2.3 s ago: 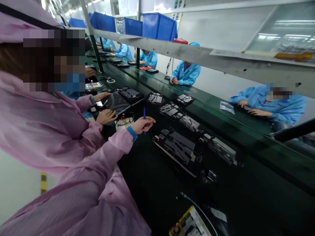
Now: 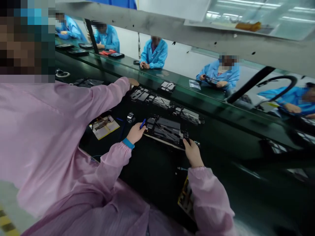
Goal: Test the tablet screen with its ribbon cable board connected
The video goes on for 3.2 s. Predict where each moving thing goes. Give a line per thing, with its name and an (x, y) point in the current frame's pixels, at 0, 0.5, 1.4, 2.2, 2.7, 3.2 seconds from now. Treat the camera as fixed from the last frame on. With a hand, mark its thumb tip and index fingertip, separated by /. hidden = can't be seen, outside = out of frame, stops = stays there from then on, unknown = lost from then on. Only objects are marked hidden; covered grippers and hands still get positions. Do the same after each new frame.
blue pen-like tool: (143, 124) (135, 131) (119, 148) (131, 147) (128, 144) (125, 144)
black tablet screen assembly: (166, 130) (167, 129) (142, 163) (145, 166) stops
right hand: (183, 137)/(183, 138) (186, 136)/(185, 137) (174, 179)/(172, 173) (158, 167)/(158, 158) (160, 174)/(159, 173) (159, 174)/(162, 177)

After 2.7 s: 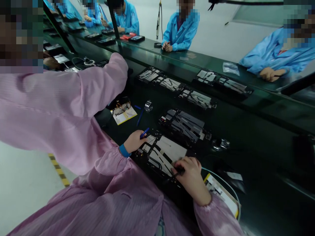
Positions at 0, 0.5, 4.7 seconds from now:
black tablet screen assembly: (161, 155) (161, 155) (168, 158)
right hand: (175, 167)/(175, 166) (175, 168)/(178, 171) (242, 139)/(247, 140)

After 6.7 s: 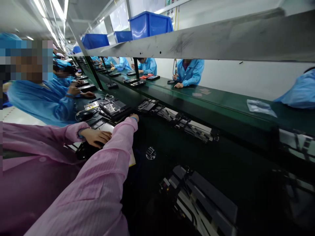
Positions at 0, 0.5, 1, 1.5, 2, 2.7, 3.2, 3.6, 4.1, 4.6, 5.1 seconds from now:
blue pen-like tool: hidden hidden (185, 134) (171, 163) hidden outside outside outside outside outside outside
black tablet screen assembly: (300, 200) (275, 201) (250, 203) (199, 194) (212, 216) stops

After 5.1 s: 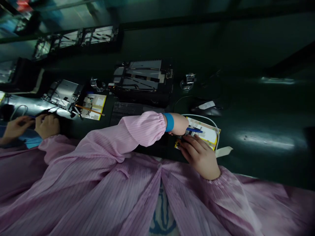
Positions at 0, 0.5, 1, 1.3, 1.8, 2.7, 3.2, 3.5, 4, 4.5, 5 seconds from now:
blue pen-like tool: (194, 130) (195, 131) (198, 124) (199, 139) (203, 135) (198, 129) (200, 130) (198, 131) (203, 135) (199, 134) (199, 133)
ribbon cable board with yellow-edged battery: (198, 135) (199, 135) (199, 137) (201, 136) (200, 142) (203, 142) (203, 140) (201, 140) (213, 145) (212, 146) (209, 145)
left hand: (178, 132)/(174, 133) (180, 131)/(177, 132) (186, 125)/(184, 125) (186, 138)/(184, 137) (199, 143)/(196, 143) (198, 146)/(191, 144) (200, 144)/(194, 143) (199, 143)/(193, 144) (213, 145)/(199, 146) (212, 149)/(199, 146) (206, 146)/(196, 144)
right hand: (181, 146)/(181, 144) (181, 146)/(181, 143) (180, 145)/(179, 141) (184, 147)/(182, 145) (218, 167)/(216, 163) (205, 149)/(202, 159) (203, 148)/(197, 154) (203, 148)/(199, 154) (201, 146)/(202, 152) (199, 146)/(200, 151) (200, 146)/(199, 151)

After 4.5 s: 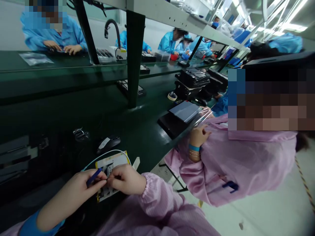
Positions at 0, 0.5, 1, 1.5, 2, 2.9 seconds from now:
blue pen-like tool: (94, 176) (98, 175) (95, 178) (95, 179) (97, 178) outside
ribbon cable board with yellow-edged battery: (112, 175) (111, 176) (109, 179) (109, 178) (109, 177) (103, 182)
left hand: (108, 180)/(105, 184) (105, 181)/(104, 184) (105, 182)/(103, 186) (103, 183)/(102, 188) (104, 183)/(103, 186) (17, 213)/(22, 209)
right hand: (107, 183)/(109, 187) (107, 184)/(109, 187) (105, 186)/(108, 190) (104, 188)/(107, 191) (108, 187)/(109, 189) (104, 183)/(100, 175)

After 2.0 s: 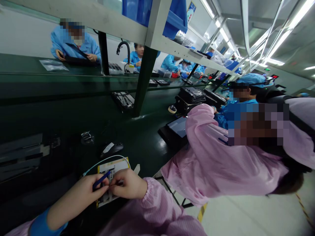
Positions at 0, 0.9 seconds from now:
blue pen-like tool: (101, 180) outside
ribbon cable board with yellow-edged battery: (112, 180) (107, 184)
left hand: (108, 185)/(106, 189) (29, 206)/(29, 205)
right hand: (110, 190)/(111, 192) (108, 185)/(105, 177)

